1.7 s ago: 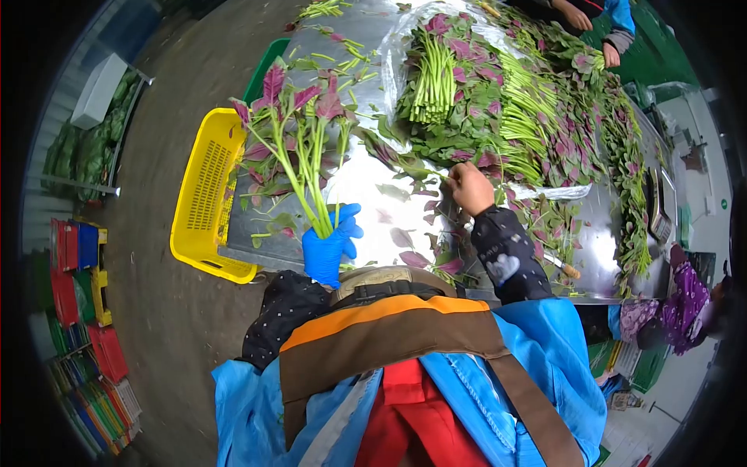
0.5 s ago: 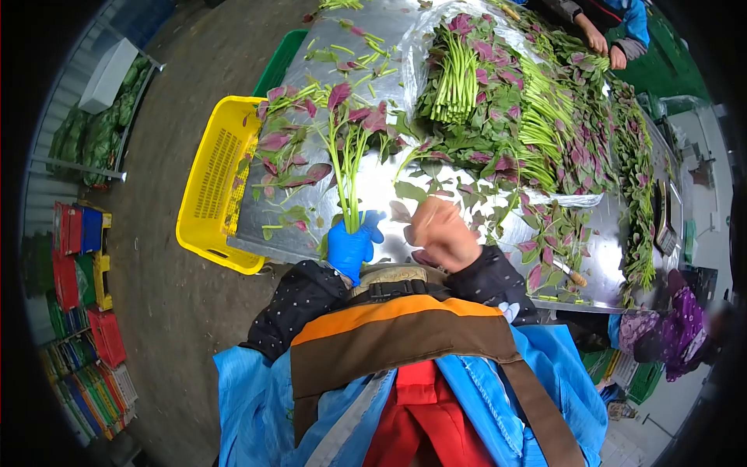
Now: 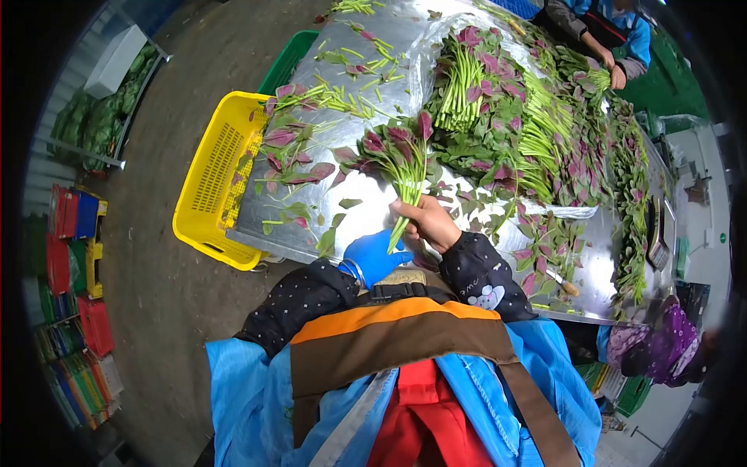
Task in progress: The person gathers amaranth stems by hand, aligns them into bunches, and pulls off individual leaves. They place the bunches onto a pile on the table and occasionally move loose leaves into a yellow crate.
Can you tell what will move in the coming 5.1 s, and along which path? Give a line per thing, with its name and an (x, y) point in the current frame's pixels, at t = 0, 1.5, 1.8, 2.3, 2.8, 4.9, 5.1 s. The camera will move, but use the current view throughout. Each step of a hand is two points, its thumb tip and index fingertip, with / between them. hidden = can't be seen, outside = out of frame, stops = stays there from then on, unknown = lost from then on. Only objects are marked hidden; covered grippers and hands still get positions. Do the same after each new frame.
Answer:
small amaranth bunch: (405, 169) (603, 270) (612, 251) stops
large fanned amaranth bunch: hidden hidden hidden (577, 138) (568, 130) (603, 171) (623, 219)
left hand: (406, 255)/(399, 240) (410, 238)/(406, 227) (416, 240)/(407, 228) (417, 240)/(406, 227) (418, 239)/(405, 226) (555, 142)/(561, 120) (559, 143)/(561, 119)
right hand: (396, 203)/(395, 211) (606, 298)/(612, 299) (617, 261)/(621, 251) (565, 145)/(573, 121) (557, 141)/(563, 121) (606, 178)/(610, 154) (624, 226)/(627, 203)

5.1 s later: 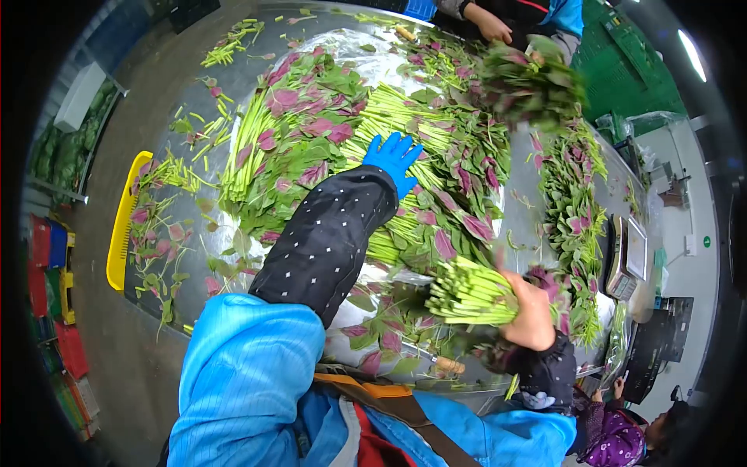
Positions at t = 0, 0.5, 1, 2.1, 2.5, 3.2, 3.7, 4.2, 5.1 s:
large fanned amaranth bunch: (496, 298) (380, 339) (249, 340) (137, 349) (138, 290) (131, 360) (116, 326) (112, 326) (175, 268)
thick leafy amaranth bunch: hidden hidden hidden (391, 264) (400, 323) stops
left hand: (414, 180)/(418, 145) (342, 432)/(352, 382) (279, 384)/(283, 365) (171, 390)/(171, 367) (130, 341)/(124, 324) (97, 305)/(95, 305) (93, 292)/(89, 291) (88, 285)/(85, 284) (102, 288)/(96, 276)
right hand: (496, 310)/(499, 274) (336, 388)/(321, 389) (275, 366)/(271, 358) (378, 394)/(378, 372) (411, 396)/(431, 371) (170, 394)/(160, 318) (107, 341)/(107, 266) (118, 342)/(101, 249) (186, 289)/(181, 274)

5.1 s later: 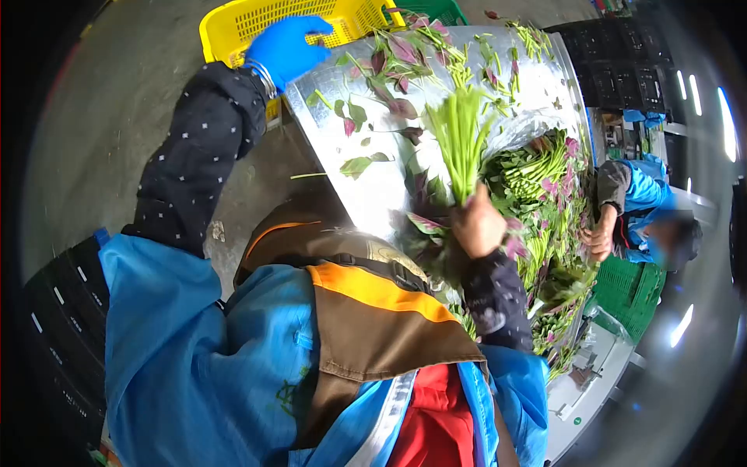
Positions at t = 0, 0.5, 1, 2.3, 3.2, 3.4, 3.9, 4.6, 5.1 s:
large fanned amaranth bunch: (461, 175) (458, 201) (502, 246) (483, 285) (445, 152) (447, 160) (452, 154) (504, 107) (446, 158)
left hand: (334, 52)/(340, 29) (366, 113)/(373, 88) (416, 84)/(425, 76) (509, 251)/(581, 166) (437, 227)/(439, 226) (428, 235)/(427, 223) (424, 216)/(423, 215) (518, 178)/(509, 177) (425, 227)/(427, 223)
right hand: (463, 207)/(475, 195) (478, 225)/(474, 204) (503, 294)/(480, 268) (484, 302)/(472, 281) (480, 216)/(480, 214) (438, 214)/(422, 207) (459, 225)/(449, 220) (560, 251)/(551, 245) (434, 207)/(419, 198)

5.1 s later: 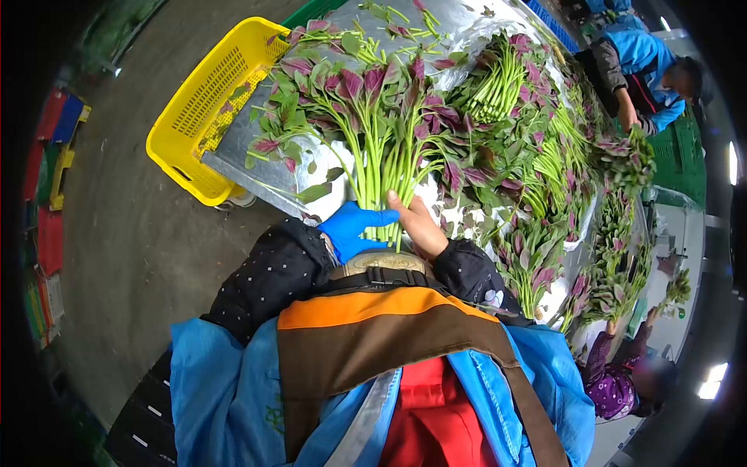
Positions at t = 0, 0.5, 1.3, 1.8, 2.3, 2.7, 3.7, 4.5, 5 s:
large fanned amaranth bunch: (376, 140) (380, 139) (366, 126) (366, 121) (365, 121) (356, 117) (360, 127) (378, 126) (384, 129)
left hand: (390, 217)/(396, 210) (401, 233)/(403, 211) (396, 238)/(394, 214) (395, 237)/(395, 214) (399, 231)/(399, 205) (387, 224)/(387, 206) (392, 225)/(389, 207) (397, 235)/(393, 216) (401, 235)/(397, 217)
right hand: (390, 193)/(380, 190) (403, 204)/(407, 183) (429, 205)/(425, 191) (446, 136)/(447, 129) (463, 125)/(457, 132) (437, 257)/(434, 250) (426, 226)/(437, 208) (470, 180)/(477, 159) (473, 280)/(460, 275)

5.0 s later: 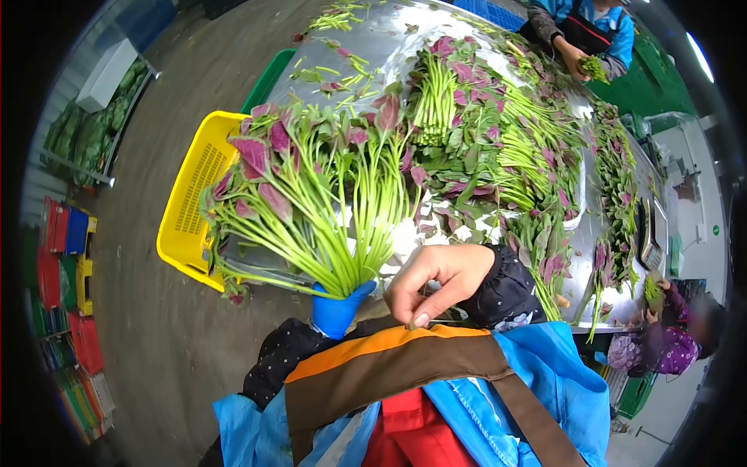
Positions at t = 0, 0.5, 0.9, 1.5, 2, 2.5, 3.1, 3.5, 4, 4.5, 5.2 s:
large fanned amaranth bunch: (327, 196) (320, 193) (327, 191) (318, 192) (315, 190) (330, 193) (332, 193) (325, 206) (337, 210) stops
left hand: (372, 283)/(364, 268) (373, 286)/(369, 270) (375, 285)/(372, 268) (376, 282)/(368, 263) (372, 278)/(369, 260) (369, 279)/(367, 264) (368, 279)/(366, 264) (366, 284)/(364, 266) (381, 296)/(382, 271) (378, 293)/(377, 266) (378, 300)/(379, 271)
right hand: (413, 316)/(403, 314) (414, 131)/(408, 117) (425, 157)/(419, 127) (322, 234)/(317, 201) (354, 255)/(335, 233) (428, 357)/(418, 355) (372, 291)/(370, 286) (450, 267)/(446, 239) (367, 269)/(365, 263) (407, 323)/(405, 321) (362, 279)/(354, 255)

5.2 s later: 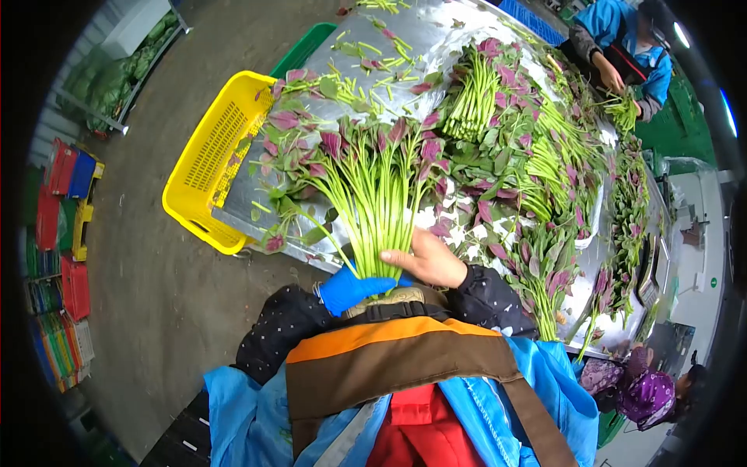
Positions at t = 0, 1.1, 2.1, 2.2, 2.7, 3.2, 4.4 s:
large fanned amaranth bunch: (368, 189) (631, 313) (609, 307) (609, 307) (609, 307) (609, 307) hidden
thick leafy amaranth bunch: (544, 274) (544, 274) (544, 274) (544, 274) (540, 280) (565, 292) (507, 250)
left hand: (394, 283)/(398, 254) (490, 316)/(492, 307) (527, 319)/(527, 312) (528, 320)/(528, 314) (538, 328)/(534, 324) (582, 317)/(602, 307) (383, 187)/(394, 180)
right hand: (384, 259)/(377, 233) (616, 345)/(617, 338) (609, 336)/(612, 334) (609, 333)/(613, 329) (551, 340)/(561, 320) (586, 336)/(582, 324) (531, 268)/(533, 255)

